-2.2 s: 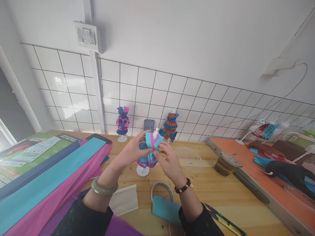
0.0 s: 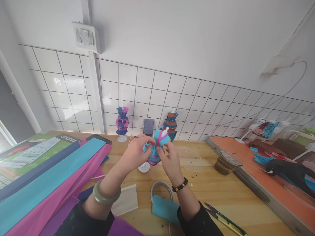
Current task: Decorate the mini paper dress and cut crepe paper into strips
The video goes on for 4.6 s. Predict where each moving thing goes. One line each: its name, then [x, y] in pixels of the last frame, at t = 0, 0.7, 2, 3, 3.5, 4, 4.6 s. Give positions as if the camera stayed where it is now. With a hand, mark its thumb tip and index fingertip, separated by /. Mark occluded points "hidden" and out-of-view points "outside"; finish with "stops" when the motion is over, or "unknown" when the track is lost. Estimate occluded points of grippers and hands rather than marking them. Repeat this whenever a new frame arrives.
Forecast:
turquoise and pink paper dress on mini mannequin: [155, 149] [154, 146] [147, 149] stops
left hand: [150, 146]/[156, 146] [148, 145]/[154, 139] [150, 139]/[149, 138] [147, 142]/[148, 135] [146, 142]/[149, 135] [147, 139]/[148, 136] [148, 143]/[148, 137]
right hand: [160, 146]/[158, 144] [155, 149]/[156, 141] [154, 151]/[151, 139] [148, 155]/[145, 142] [148, 155]/[145, 143] [148, 156]/[144, 143] [153, 154]/[147, 147]

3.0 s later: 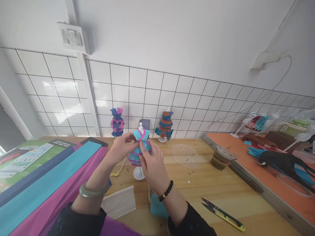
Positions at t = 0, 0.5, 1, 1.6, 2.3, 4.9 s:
left hand: [141, 142]/[142, 136] [140, 142]/[144, 136] [142, 140]/[142, 136] [142, 143]/[143, 137] [142, 144]/[142, 135] [143, 144]/[136, 125]

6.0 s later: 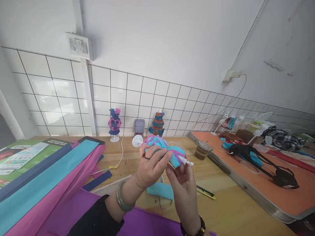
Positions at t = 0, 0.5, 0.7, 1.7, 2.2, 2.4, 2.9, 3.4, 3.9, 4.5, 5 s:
turquoise and pink paper dress on mini mannequin: [162, 149] [166, 147] [164, 146] [162, 158] [150, 163] [150, 161] [149, 161] [145, 149] [139, 138] stops
small folded turquoise crepe paper: [161, 191] [161, 191] [161, 191] [161, 191] [161, 191] [161, 191] [161, 191] [161, 191] [161, 191] [157, 187] [180, 170]
left hand: [164, 157]/[171, 153] [170, 162]/[174, 151] [169, 163]/[173, 149] [163, 150]/[161, 132] [156, 156]/[159, 148] [155, 155]/[158, 148] [154, 154]/[156, 151] [148, 144]/[150, 139] [140, 134]/[140, 131] stops
right hand: [170, 166]/[181, 152] [175, 159]/[187, 148] [176, 153]/[184, 143] [171, 153]/[182, 140] [159, 156]/[169, 136] [158, 156]/[169, 135] [157, 155]/[169, 135] [163, 160]/[171, 142] [177, 201]/[175, 203] [169, 191]/[166, 195] [186, 171]/[184, 170]

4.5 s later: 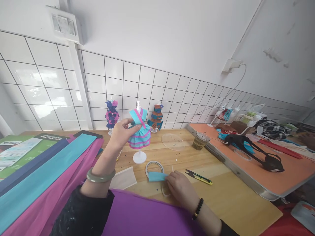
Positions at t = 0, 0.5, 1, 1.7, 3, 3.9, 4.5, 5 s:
turquoise and pink paper dress on mini mannequin: [139, 131] [138, 132] [139, 132] [140, 134] [142, 136] [145, 138] stops
small folded turquoise crepe paper: [158, 176] [179, 160] stops
left hand: [142, 126]/[139, 121] [140, 125]/[139, 122] [141, 126]/[140, 123] [143, 128]/[141, 124] [145, 131]/[144, 126] [146, 135]/[147, 131] [148, 136]/[150, 132] [150, 137]/[151, 133]
right hand: [170, 179]/[166, 183] [185, 161]/[183, 160] [166, 194]/[167, 195] [172, 185]/[174, 191] [168, 199]/[175, 208] [168, 203]/[174, 211] [170, 182]/[168, 186] [152, 140]/[153, 129]

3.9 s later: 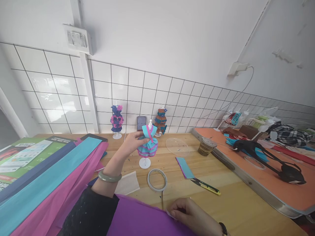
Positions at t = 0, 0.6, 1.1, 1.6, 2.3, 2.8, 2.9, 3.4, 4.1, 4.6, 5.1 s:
left hand: [149, 139]/[151, 136] [152, 141]/[153, 137] [153, 141]/[154, 138] [153, 141]/[155, 138] [151, 138]/[151, 143] [150, 139]/[150, 142] [149, 138]/[151, 143] [148, 139]/[151, 145] [150, 139]/[152, 141] stops
right hand: [172, 212]/[179, 222] [174, 190]/[172, 194] [156, 144]/[156, 134] [155, 140]/[152, 136] [156, 139]/[154, 138] stops

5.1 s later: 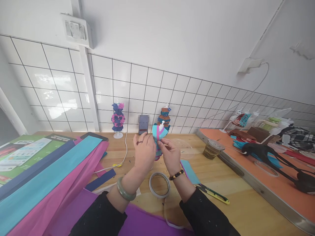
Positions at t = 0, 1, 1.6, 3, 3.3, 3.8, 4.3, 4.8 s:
white tape roll with loose tail: [159, 185] [159, 185] [159, 185] [159, 185] hidden hidden hidden [174, 203]
left hand: [153, 141]/[155, 141] [153, 140]/[156, 140] [150, 140]/[155, 139] [181, 175]/[174, 187] [188, 193]/[185, 198] [181, 189]/[187, 194] [181, 186]/[188, 193] [180, 174]/[185, 179]
right hand: [159, 142]/[158, 140] [161, 142]/[160, 139] [162, 143]/[161, 140] [191, 196]/[191, 205] [199, 196]/[198, 207] [193, 193]/[190, 202] [179, 189]/[173, 185] [186, 183]/[175, 178]

